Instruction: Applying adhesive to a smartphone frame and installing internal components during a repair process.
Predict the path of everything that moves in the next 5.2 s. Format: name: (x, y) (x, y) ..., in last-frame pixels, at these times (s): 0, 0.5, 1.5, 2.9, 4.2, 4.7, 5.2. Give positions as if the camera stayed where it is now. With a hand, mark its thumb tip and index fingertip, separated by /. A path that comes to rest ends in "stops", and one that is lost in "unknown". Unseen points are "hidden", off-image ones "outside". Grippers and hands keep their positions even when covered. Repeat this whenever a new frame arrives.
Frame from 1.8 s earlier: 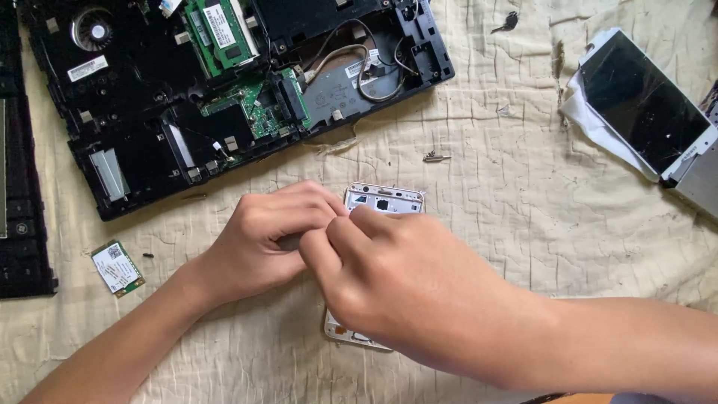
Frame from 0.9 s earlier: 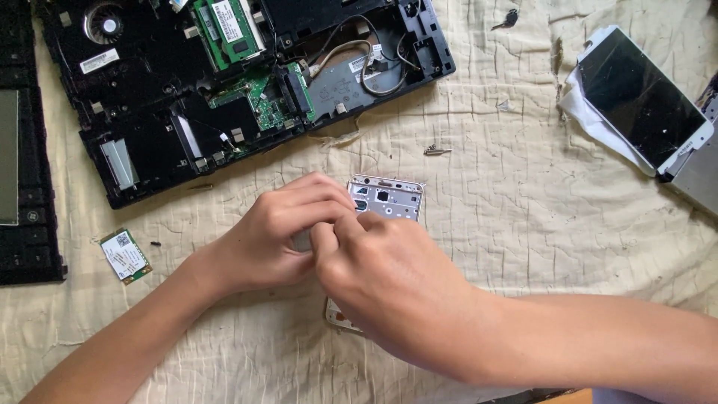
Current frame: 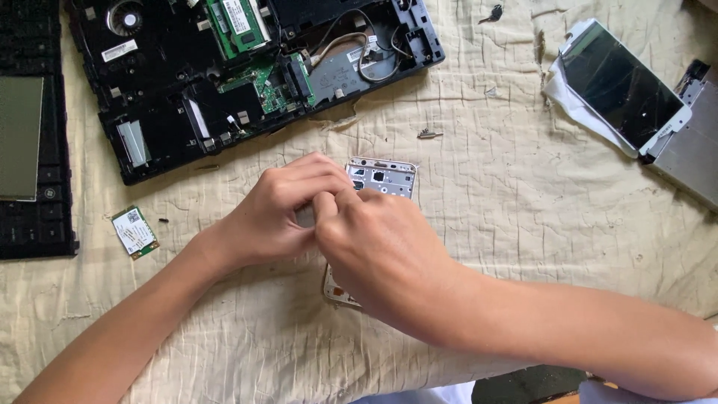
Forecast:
opened Samsung smartphone frame: (369, 236) (375, 227) (371, 200) (382, 204) (380, 213) (372, 219) (371, 224)
white precision screwdriver: hidden (380, 190) (415, 205) hidden hidden hidden (477, 96)
left hand: (353, 221)/(356, 201) (364, 234)/(366, 200) (351, 210)/(364, 192) (359, 208)/(373, 184) (364, 217)/(360, 198) stops
right hand: (362, 236)/(342, 227) (361, 202)/(371, 215) (418, 209)/(430, 209) (446, 247)/(428, 240) (423, 211)/(436, 223) (417, 205)/(437, 224) (424, 110)/(438, 123)

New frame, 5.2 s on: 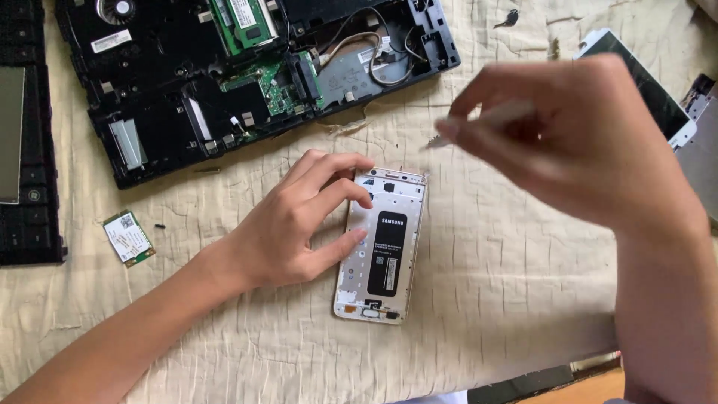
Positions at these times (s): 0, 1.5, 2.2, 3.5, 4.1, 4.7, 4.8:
white precision screwdriver: (494, 118) (413, 204) (412, 197) (405, 197) (403, 196) (404, 199) (410, 183)
left hand: (367, 234)/(362, 213) (361, 219)/(358, 213) (353, 213)/(351, 203) (340, 203)/(341, 197) (344, 208)/(341, 196) (352, 223)/(345, 164) (353, 234)/(336, 146)
right hand: (437, 130)/(450, 143) (382, 206)/(386, 207) (386, 201)/(390, 199) (371, 216)/(364, 186) (375, 212)/(364, 186) (378, 210)/(368, 190) (390, 196)/(383, 179)

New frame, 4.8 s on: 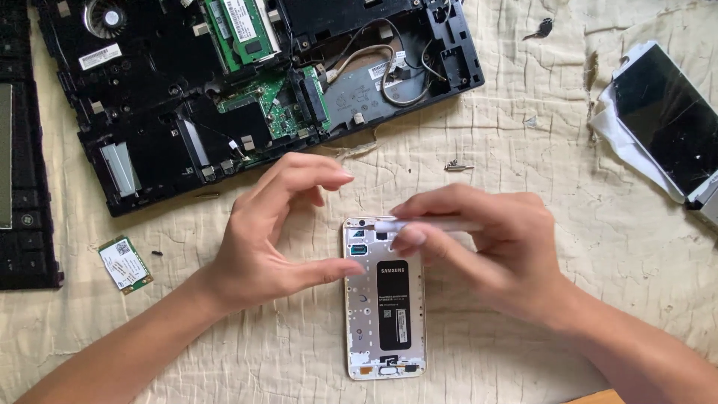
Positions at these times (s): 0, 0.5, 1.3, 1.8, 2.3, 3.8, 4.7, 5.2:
opened Samsung smartphone frame: (384, 299) (387, 292) (411, 222) (408, 226) (409, 225) (406, 221) (413, 226) (410, 231)
white precision screwdriver: (426, 224) (530, 157) (487, 224) (477, 244) (470, 241) (475, 249) (481, 238) (470, 246)
left hand: (362, 273)/(345, 179) (405, 334)/(399, 304) (410, 364)/(382, 248) (383, 261)/(365, 223) (381, 256)/(366, 221) (470, 264)/(478, 236) (478, 282)/(479, 237) (461, 236)/(467, 247)
right hand: (403, 239)/(396, 217) (537, 158)/(529, 147) (445, 216)/(470, 224) (449, 249)/(481, 244) (444, 252)/(475, 241) (464, 266)/(490, 247) (493, 250)/(500, 246) (479, 310)/(474, 237)

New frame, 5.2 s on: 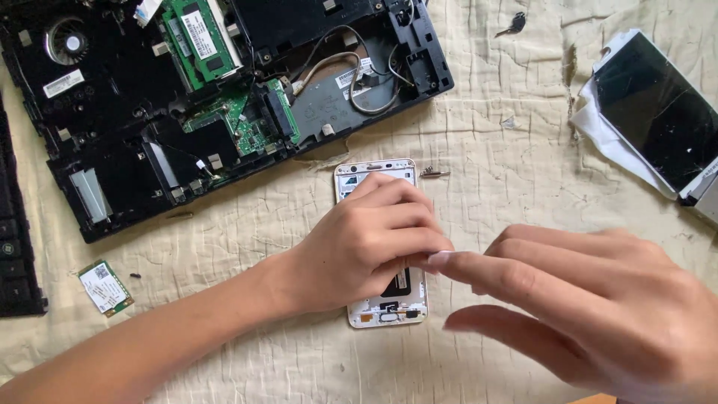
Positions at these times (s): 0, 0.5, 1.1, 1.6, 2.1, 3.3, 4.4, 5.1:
white precision screwdriver: (435, 260) (452, 262) (443, 260) (445, 271) (442, 254) (507, 183) (456, 154) (486, 193)
left hand: (435, 246)/(441, 257) (445, 274)/(461, 246) (438, 252)/(433, 252) (431, 269)/(451, 249) (436, 249)/(441, 247) (384, 247)/(375, 148) (377, 180)/(384, 165) (386, 194)/(376, 183)
right hand: (448, 327)/(437, 253) (462, 276)/(455, 243) (432, 268)/(483, 269) (438, 297)/(495, 307) (454, 276)/(474, 267) (468, 213)/(498, 233) (458, 158)/(479, 154) (525, 203)/(525, 181)

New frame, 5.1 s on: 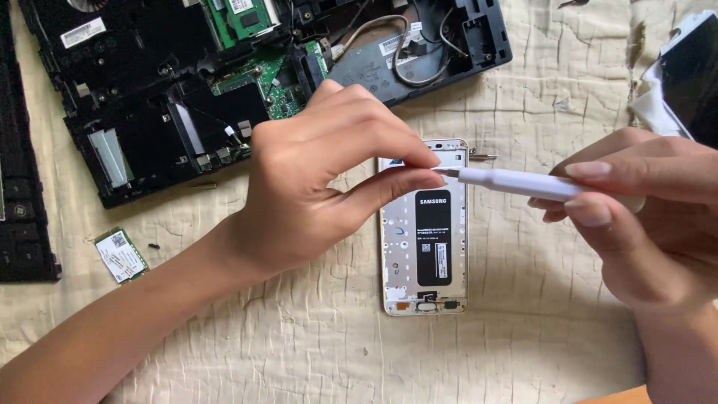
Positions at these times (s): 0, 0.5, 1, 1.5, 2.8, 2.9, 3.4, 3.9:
white precision screwdriver: (536, 185) (517, 189) (511, 190) (486, 191) (494, 184) (497, 184) (475, 176) (482, 181)
left hand: (442, 180)/(431, 167) (434, 176)/(422, 169) (423, 173)/(422, 159) (388, 145)/(395, 139) (401, 160)/(409, 149) (400, 162)/(408, 148) (400, 169)/(398, 157) (439, 212)/(438, 151)
right hand: (582, 198)/(583, 174) (544, 195)/(567, 170) (531, 196)/(561, 178) (492, 206)/(534, 201) (506, 201)/(553, 184) (517, 201)/(558, 181) (516, 183)/(524, 184) (535, 180)/(530, 172)

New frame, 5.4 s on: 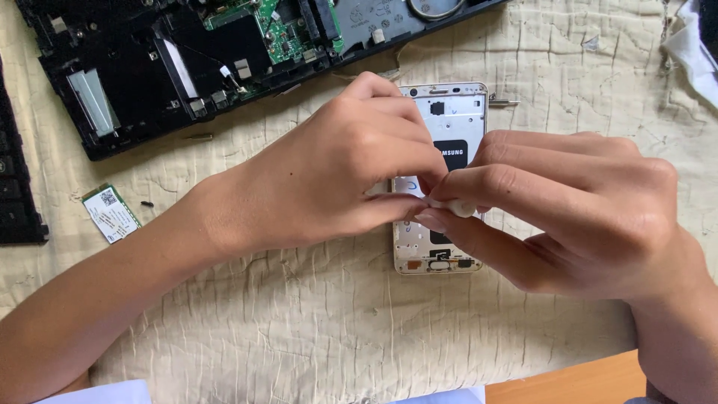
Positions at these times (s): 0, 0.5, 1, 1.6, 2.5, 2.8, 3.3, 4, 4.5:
opened Samsung smartphone frame: (440, 178) (438, 180) (438, 176) (433, 177) (434, 175) (438, 173) (434, 175) (432, 176) (423, 184)
white precision screwdriver: (454, 206) (453, 208) (429, 200) (437, 195) hidden hidden hidden hidden hidden
left hand: (439, 215)/(427, 200) (453, 211)/(430, 195) (417, 211)/(430, 199) (413, 198)/(426, 206) (425, 198)/(417, 218) (426, 228)/(448, 220) (410, 199)/(422, 218) (420, 197)/(421, 209) (398, 227)/(411, 200)
right hand: (424, 201)/(448, 193) (395, 243)/(499, 218) (457, 197)/(445, 186) (450, 220)/(438, 178) (420, 242)/(416, 195) (444, 231)/(451, 212) (457, 222)/(424, 199) (410, 236)/(417, 200) (437, 208)/(422, 201)

